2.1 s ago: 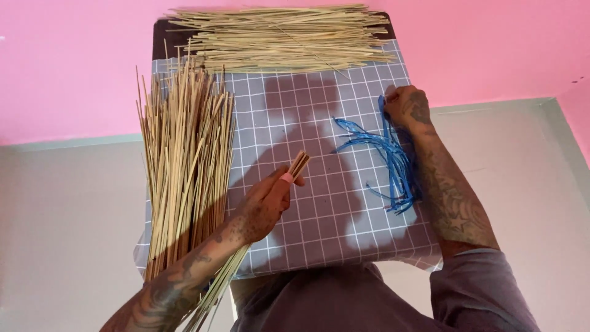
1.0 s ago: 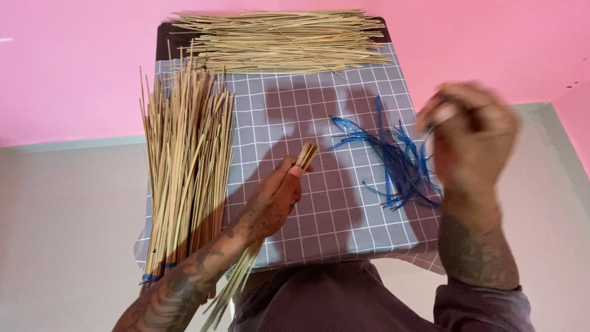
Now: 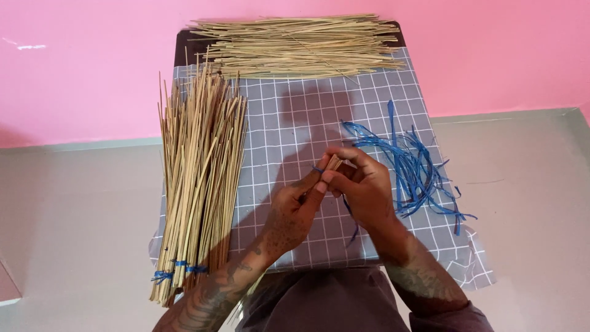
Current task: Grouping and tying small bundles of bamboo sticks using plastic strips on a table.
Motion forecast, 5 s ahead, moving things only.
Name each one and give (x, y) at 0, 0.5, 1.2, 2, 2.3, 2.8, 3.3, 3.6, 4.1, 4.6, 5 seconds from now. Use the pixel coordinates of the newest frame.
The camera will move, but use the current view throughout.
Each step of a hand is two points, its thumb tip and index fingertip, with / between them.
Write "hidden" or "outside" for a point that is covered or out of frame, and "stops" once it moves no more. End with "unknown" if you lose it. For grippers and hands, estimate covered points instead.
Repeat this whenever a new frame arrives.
small bundle of bamboo sticks: (269, 264) (272, 269) (276, 260) (275, 260) (275, 262) (277, 260) (282, 260) (280, 258) (275, 259) (272, 257) (273, 264)
blue plastic strip: (325, 175) (325, 178) (325, 184) (324, 181) (326, 183) (349, 229) (341, 224) (342, 219) (342, 222) (325, 197) (338, 209)
left hand: (320, 186)/(324, 168) (319, 183)/(328, 169) (315, 191)/(332, 191) (316, 182)/(326, 177) (318, 179)/(326, 186) (312, 177)/(322, 188) (307, 177)/(319, 183) (318, 183)/(320, 180) (315, 180)/(319, 181) (319, 183)/(324, 187) (332, 199)/(335, 206)
right hand: (326, 174)/(332, 151) (325, 177)/(330, 155) (326, 184)/(327, 174) (327, 181)/(330, 172) (326, 181)/(327, 171) (322, 185)/(322, 174) (322, 187)/(320, 182) (328, 185)/(326, 183) (328, 187)/(324, 175) (331, 190)/(331, 195) (321, 182)/(323, 182)

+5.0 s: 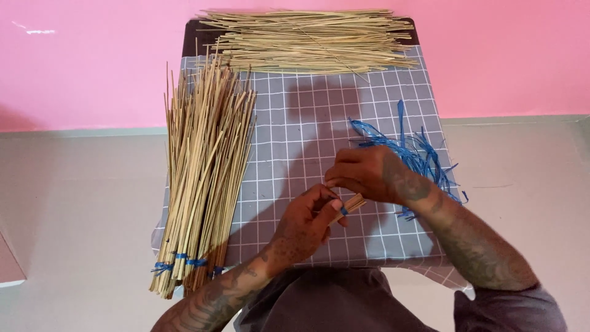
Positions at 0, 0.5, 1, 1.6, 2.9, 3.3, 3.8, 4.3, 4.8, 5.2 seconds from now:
small bundle of bamboo sticks: (275, 263) (275, 260) (279, 257) (280, 261) (280, 256) (284, 260) (279, 270) (282, 269) (276, 266) (254, 275)
blue plastic strip: (343, 210) (339, 194) (332, 191) (337, 197) (324, 185) (332, 188) (340, 211) (325, 187) (326, 191) (374, 209)
left hand: (338, 200)/(340, 207) (332, 186)/(338, 192) (322, 179)/(329, 183) (328, 182)/(336, 188) (316, 180)/(317, 183) (322, 180)/(323, 180) (336, 202)/(338, 203) (326, 188)/(327, 192) (315, 188)/(316, 186) (388, 229)/(383, 214)
right hand: (327, 182)/(329, 182) (330, 181)/(349, 185) (341, 208)/(339, 205) (344, 196)/(342, 204) (335, 197)/(330, 197) (345, 196)/(339, 197) (341, 192)/(337, 197) (325, 182)/(334, 185) (334, 198)/(339, 196) (374, 209)/(369, 195)

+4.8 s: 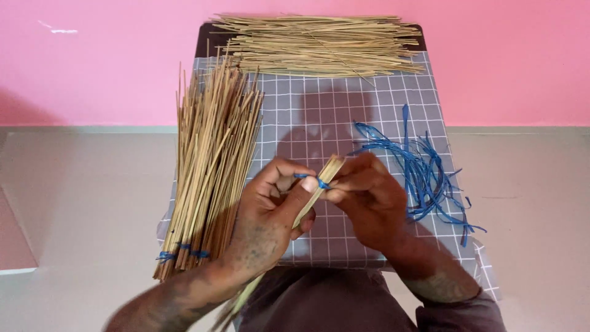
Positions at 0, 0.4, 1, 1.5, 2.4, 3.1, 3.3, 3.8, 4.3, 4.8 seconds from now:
small bundle of bamboo sticks: (271, 252) (243, 242) (223, 109) (308, 62) (304, 69) (309, 91) (319, 92) (323, 96) (320, 95) (329, 95)
blue plastic strip: (322, 184) (360, 193) (356, 162) (334, 148) (324, 149) (325, 165) (323, 170) stops
left hand: (311, 180)/(313, 178) (367, 207)/(363, 193) (337, 172)/(327, 170) (340, 154)/(333, 133) (318, 148)/(324, 140) (319, 164)/(323, 160) (321, 167)/(326, 163) (325, 173)/(328, 168) (325, 174)/(323, 171) (328, 176)/(324, 172)
right hand: (330, 190)/(335, 188) (364, 198)/(359, 184) (346, 159)/(345, 165) (345, 142)/(341, 147) (333, 149)/(330, 147) (328, 167)/(323, 171) (325, 170)/(322, 172) (332, 173)/(338, 168) (334, 173)/(330, 167) (329, 174)/(325, 172)

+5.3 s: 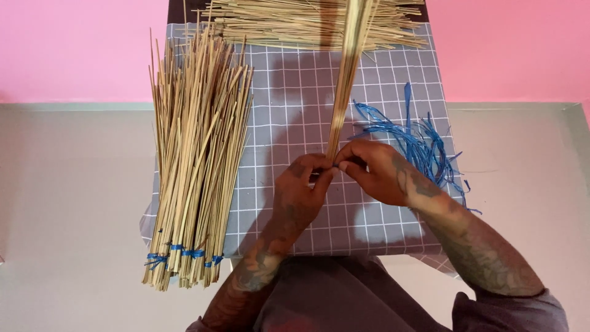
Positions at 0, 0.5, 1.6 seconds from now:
small bundle of bamboo sticks: (346, 78) (333, 79) (327, 97)
blue plastic strip: (334, 166) (323, 168) (309, 172)
left hand: (333, 168)/(328, 164) (321, 170)/(317, 162) (304, 175)/(302, 173)
right hand: (343, 163)/(338, 164) (336, 166)/(330, 174) (314, 173)/(311, 174)

